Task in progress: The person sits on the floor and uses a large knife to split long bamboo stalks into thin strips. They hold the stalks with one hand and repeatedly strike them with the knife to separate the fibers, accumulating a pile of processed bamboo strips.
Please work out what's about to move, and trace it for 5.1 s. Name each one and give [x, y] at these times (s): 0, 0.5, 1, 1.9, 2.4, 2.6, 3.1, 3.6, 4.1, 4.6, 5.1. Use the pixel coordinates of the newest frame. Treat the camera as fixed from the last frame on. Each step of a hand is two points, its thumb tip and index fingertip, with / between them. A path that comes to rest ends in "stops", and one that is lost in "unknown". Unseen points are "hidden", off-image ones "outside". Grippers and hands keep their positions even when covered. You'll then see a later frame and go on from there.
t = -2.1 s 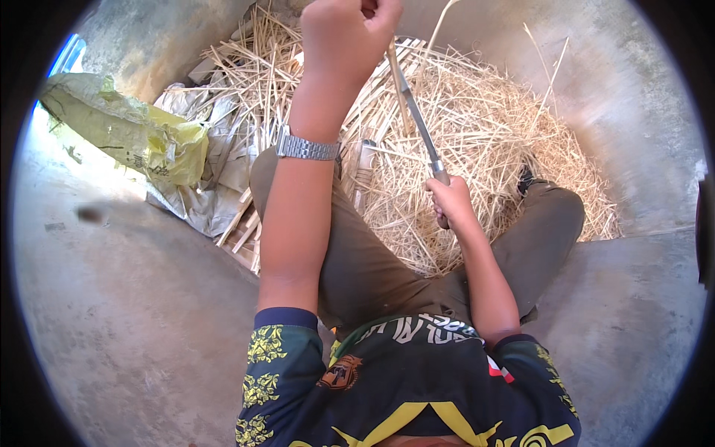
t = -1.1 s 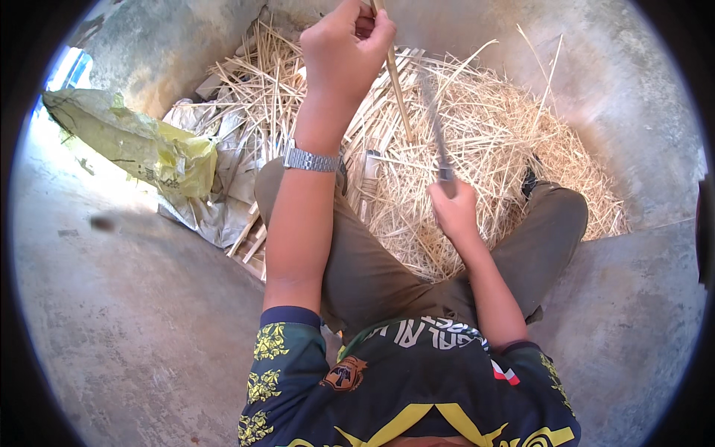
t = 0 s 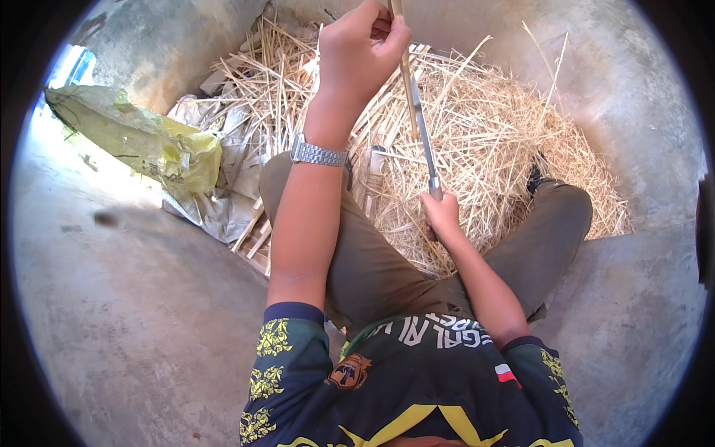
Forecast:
large knife: [426, 145] [427, 147] [488, 79] [471, 93] [429, 161] [427, 119] [427, 177] [432, 136] [430, 163] [431, 167] [478, 96]
long bamboo strip: [406, 74] [404, 84] [398, 77] [396, 89] [412, 72] [401, 77] [408, 84] [408, 76] [404, 90] [407, 76] [402, 84]
left hand: [406, 13]/[396, 15] [411, 14]/[400, 17] [390, 13]/[380, 14] [391, 8]/[380, 13] [407, 12]/[398, 13] [381, 19]/[372, 20] [400, 19]/[389, 18] [390, 10]/[379, 4] [386, 10]/[375, 7] [389, 6]/[380, 2] [393, 9]/[387, 7]
right hand: [422, 195]/[427, 205] [428, 189]/[431, 199] [453, 136]/[457, 147] [434, 149]/[439, 160] [427, 189]/[432, 198] [425, 165]/[429, 174] [429, 201]/[435, 202] [427, 174]/[432, 182] [425, 184]/[429, 189] [431, 187]/[433, 193] [449, 145]/[451, 154]

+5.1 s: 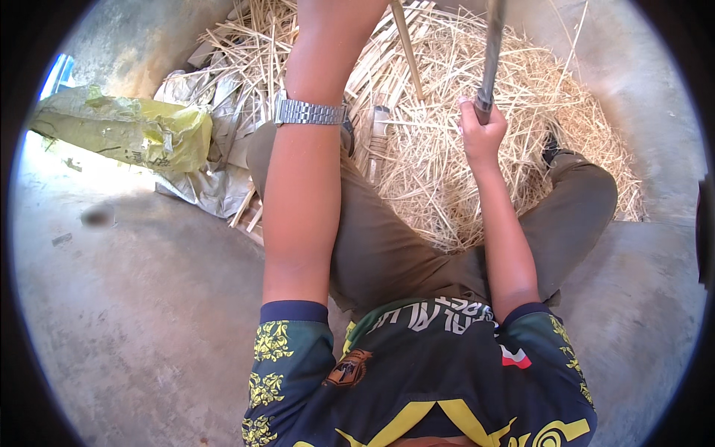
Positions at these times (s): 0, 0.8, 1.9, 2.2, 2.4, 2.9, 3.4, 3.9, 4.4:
large knife: [492, 54] [478, 42] [434, 138] [436, 134] [433, 132] [480, 30] [418, 90] [425, 81] [439, 99]
long bamboo strip: [404, 36] [403, 39] [412, 20] [385, 11] [382, 15] [389, 23] [384, 10] [422, 26] [437, 52]
right hand: [459, 106]/[461, 116] [460, 85]/[465, 104] [438, 163]/[442, 168] [431, 161]/[436, 166] [432, 164]/[438, 171] [458, 96]/[459, 105] [422, 167]/[431, 181] stops

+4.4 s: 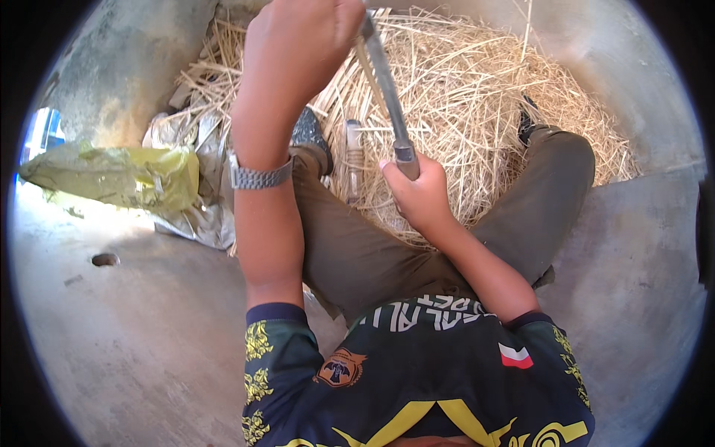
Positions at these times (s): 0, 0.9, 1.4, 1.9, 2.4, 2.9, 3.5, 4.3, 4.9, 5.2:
large knife: [392, 103] [391, 107] [375, 102] [382, 110] [387, 104] [401, 144] [402, 115] [401, 144] [412, 122] [404, 143]
long bamboo strip: [364, 61] [349, 68] [330, 53] [343, 49] [335, 51] [329, 51] stops
left hand: outside/[329, 17] outside/[318, 17] outside/[296, 18] outside/[305, 14] outside/[283, 21] outside/[281, 27] outside stops
right hand: [389, 167]/[396, 182] [397, 162]/[405, 174] [396, 156]/[403, 167] [398, 158]/[401, 168] [398, 149]/[401, 158] [408, 173]/[411, 182] [408, 152]/[410, 159] [409, 170]/[411, 177] [409, 165]/[412, 172] [413, 174]/[419, 180]

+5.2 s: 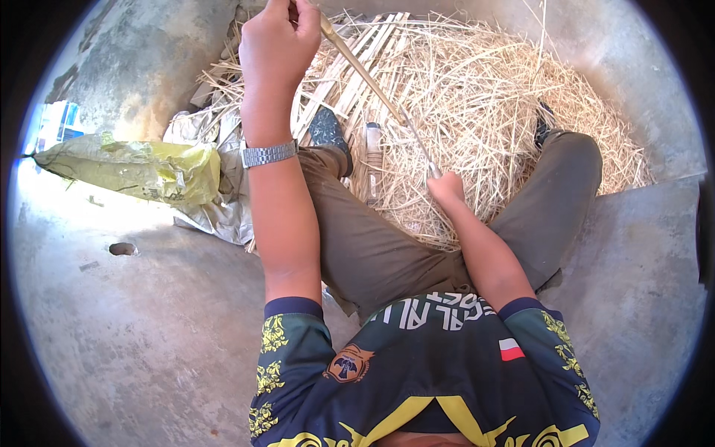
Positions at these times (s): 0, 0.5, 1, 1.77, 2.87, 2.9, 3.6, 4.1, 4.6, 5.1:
large knife: [422, 146] [420, 149] [438, 74] [387, 101] [404, 128] [402, 122] [385, 109] [401, 136] [417, 151] [414, 153]
left hand: outside/[300, 0] outside/[299, 7] [294, 1]/[289, 5] outside outside outside outside outside outside/[291, 3] outside/[293, 4]
right hand: [431, 177]/[436, 184] [426, 177]/[431, 181] [428, 133]/[430, 141] [387, 145]/[400, 170] [413, 165]/[415, 173] [410, 163]/[412, 171] [396, 155]/[399, 163] [401, 167]/[404, 173] [418, 183]/[423, 189] [416, 184]/[419, 190]

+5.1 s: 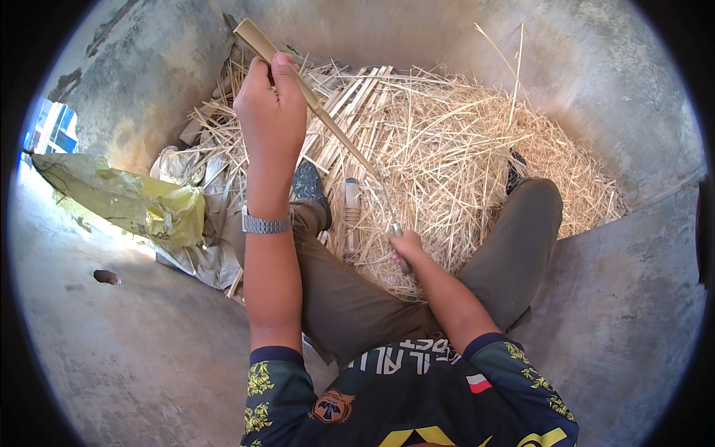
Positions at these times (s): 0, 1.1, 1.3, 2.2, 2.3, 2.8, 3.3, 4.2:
large knife: [390, 208] [404, 189] [396, 207] [395, 210] [393, 202] [394, 216] [356, 173] [383, 169]
long bamboo strip: [326, 120] [314, 72] [324, 71] [323, 123] [319, 123] [304, 114] [287, 118] [252, 190]
left hand: [281, 58]/[289, 65] [318, 61]/[312, 71] [328, 62]/[319, 73] [297, 64]/[289, 68] [286, 67]/[280, 73] [268, 77]/[265, 78] [217, 66]/[250, 74] unknown
right hand: [391, 238]/[394, 244] [404, 218]/[409, 221] [403, 241]/[408, 245] [399, 236]/[406, 241] [398, 229]/[403, 236] [398, 238]/[401, 244] [369, 219]/[372, 225] [388, 212]/[388, 222]

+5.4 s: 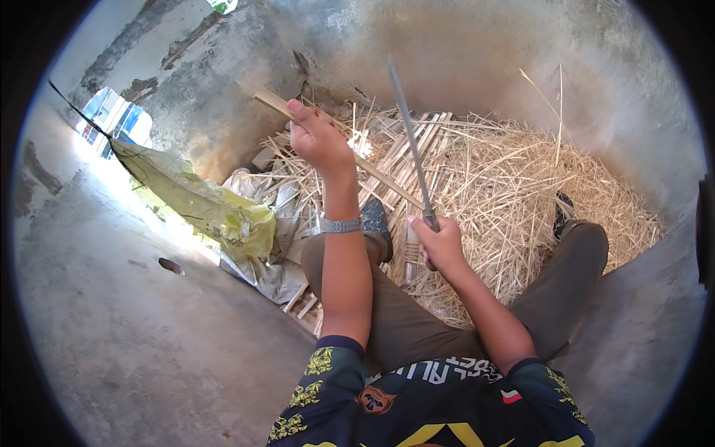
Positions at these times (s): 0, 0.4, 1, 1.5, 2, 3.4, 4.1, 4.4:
large knife: [416, 156] [385, 169] [389, 185] [387, 198] [379, 208] [403, 217] [410, 219] [408, 211]
long bamboo strip: [363, 164] [381, 156] [407, 195] [410, 194] [386, 193] [375, 182] [389, 186] [380, 184]
left hand: [286, 107]/[317, 123] [311, 94]/[339, 107] [311, 136]/[332, 162] [312, 130]/[330, 151] [298, 135]/[316, 150] [232, 137]/[272, 113] [263, 123]/[301, 126] [247, 113]/[276, 121]
right hand: [412, 222]/[419, 240] [401, 237]/[411, 251] [408, 262]/[414, 278] [412, 266]/[418, 278] [406, 266]/[415, 283] [421, 280]/[428, 290] [420, 274]/[426, 285] [421, 273]/[424, 283]

